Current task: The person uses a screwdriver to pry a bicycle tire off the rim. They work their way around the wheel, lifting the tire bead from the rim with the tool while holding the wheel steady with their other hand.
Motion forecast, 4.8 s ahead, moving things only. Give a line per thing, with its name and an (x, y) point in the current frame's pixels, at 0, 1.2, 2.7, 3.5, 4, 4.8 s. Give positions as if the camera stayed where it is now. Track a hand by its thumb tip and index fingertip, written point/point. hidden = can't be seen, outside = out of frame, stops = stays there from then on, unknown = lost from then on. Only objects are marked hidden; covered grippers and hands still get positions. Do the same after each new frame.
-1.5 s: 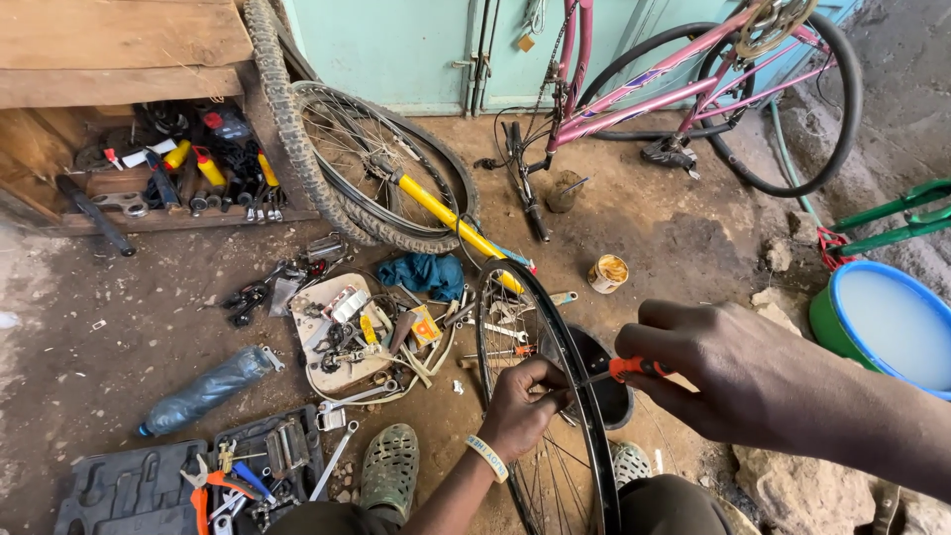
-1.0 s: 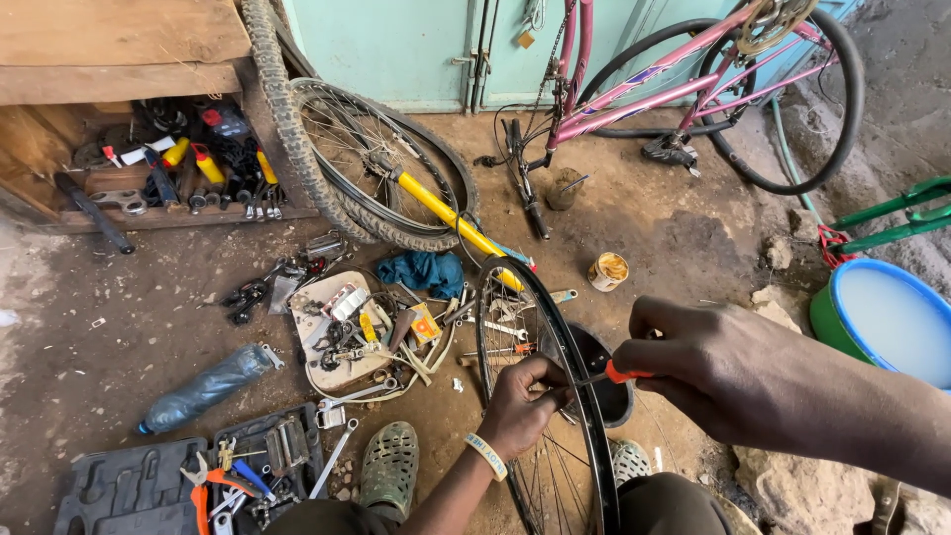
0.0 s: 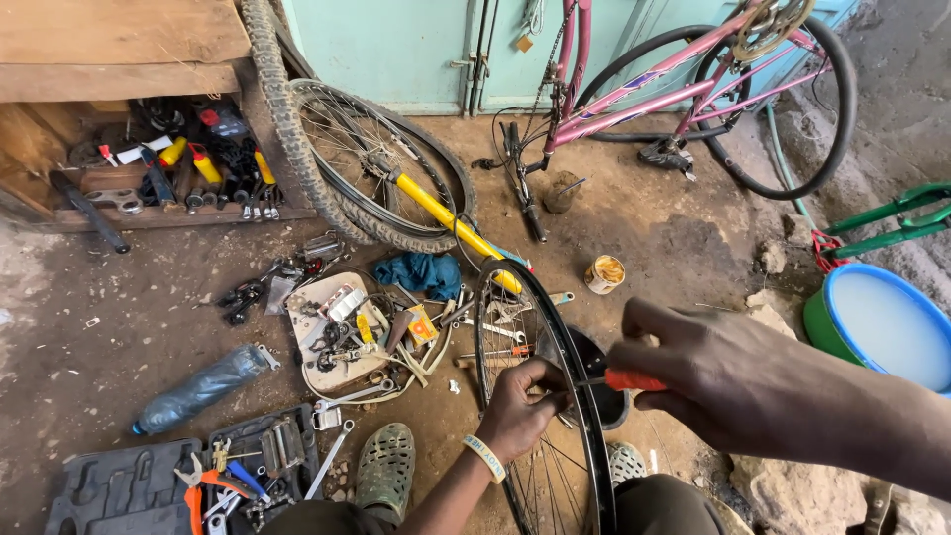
orange-handled screwdriver: (624, 379) (629, 369) (624, 377) (632, 325) (619, 376) (623, 386)
black spoked bicycle wheel rim: (547, 406) (546, 407) (545, 407) (548, 396) (550, 395) (569, 380)
left hand: (570, 400)/(572, 392) (567, 401)/(570, 393) (572, 406)/(575, 398) (575, 413)/(583, 411) (544, 402)/(545, 402) (586, 379)/(589, 376)
right hand: (631, 395)/(623, 372) (626, 382)/(649, 376) (628, 395)/(630, 370) (658, 329)/(650, 336) (592, 366)/(582, 372) (592, 370)/(595, 382)

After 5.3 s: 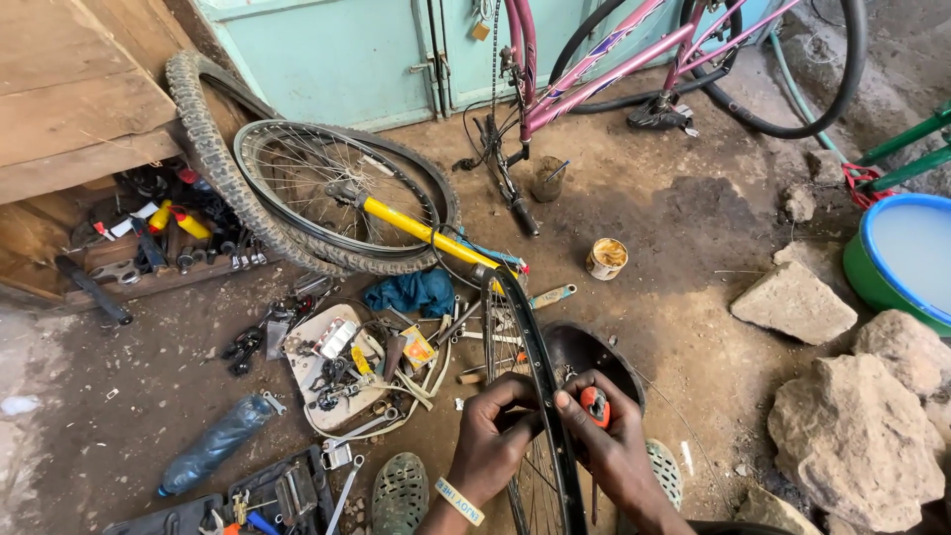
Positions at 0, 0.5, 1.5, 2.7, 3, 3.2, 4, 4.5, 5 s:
orange-handled screwdriver: (594, 412) (592, 410) (598, 407) (603, 404) (586, 431) (574, 430) (638, 415) (612, 471) (631, 367)
black spoked bicycle wheel rim: (536, 410) (533, 411) (537, 412) (538, 416) (532, 414) (531, 428) (540, 450) (532, 402) (529, 427)
left hand: (550, 411)/(553, 406) (550, 411)/(548, 403) (551, 413)/(550, 415) (558, 418)/(553, 407) (559, 427)/(552, 419) (556, 435)/(549, 427) (546, 456)/(557, 435) (545, 436)/(537, 410) (518, 405)/(526, 410)
right hand: (558, 397)/(565, 411) (555, 397)/(561, 413) (556, 395)/(566, 409) (559, 394)/(572, 406) (565, 434)/(553, 415) (566, 434)/(571, 434) (618, 380)/(616, 385) (612, 432)/(611, 438) (618, 312)/(618, 322)

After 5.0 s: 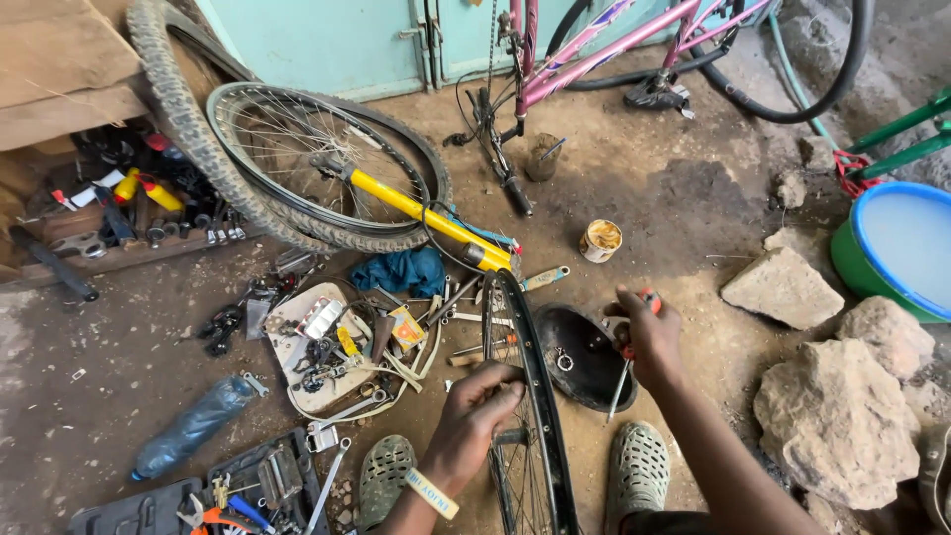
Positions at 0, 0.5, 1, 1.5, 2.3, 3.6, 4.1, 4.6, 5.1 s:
orange-handled screwdriver: (630, 349) (594, 349) (590, 338) (584, 347) (578, 349) (567, 354) (567, 355) (573, 355) (577, 354)
black spoked bicycle wheel rim: (530, 412) (540, 413) (550, 401) (549, 403) (546, 396) (534, 397) (536, 396) stops
left hand: (519, 389)/(526, 394) (551, 417)/(544, 398) (561, 383)/(566, 378) (546, 394)/(544, 388) (543, 389)/(547, 387) (534, 392)/(541, 380) (530, 400)/(526, 392) (531, 401)/(527, 396) (537, 401)/(538, 394)
right hand: (619, 293)/(618, 304) (555, 346)/(560, 344) (551, 329)/(566, 352) (542, 335)/(571, 356) (533, 333)/(543, 348) (527, 329)/(533, 344) (528, 332)/(536, 347) (534, 332)/(542, 345) (537, 332)/(543, 346)

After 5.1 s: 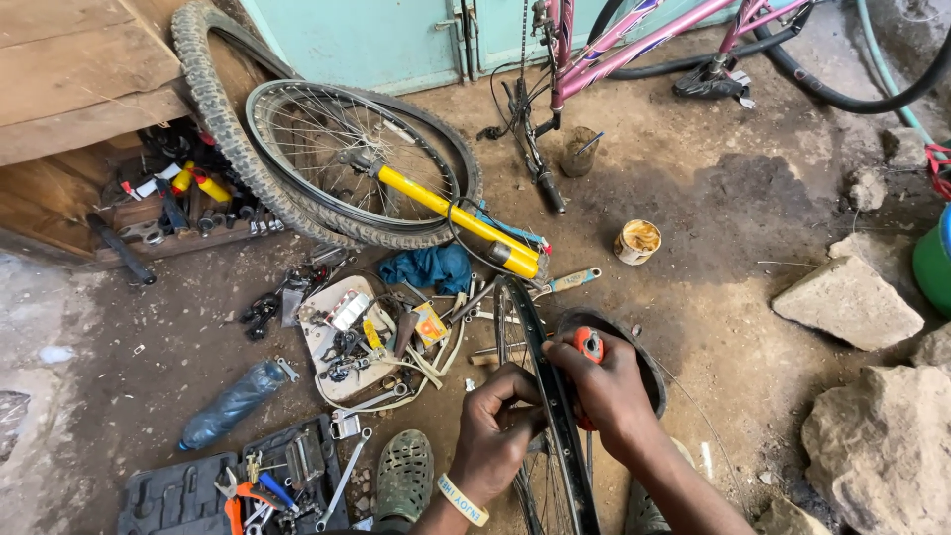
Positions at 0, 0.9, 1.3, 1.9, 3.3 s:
orange-handled screwdriver: (587, 372) (588, 371) (586, 372) (585, 372) (577, 407)
left hand: (541, 419)/(541, 412) (549, 420)/(554, 403) (539, 422)/(531, 414) (555, 417)/(543, 410) (564, 426)/(552, 417)
right hand: (546, 345)/(551, 360) (547, 345)/(552, 357) (545, 345)/(552, 360) (545, 345)/(546, 359) (559, 425)/(558, 417)

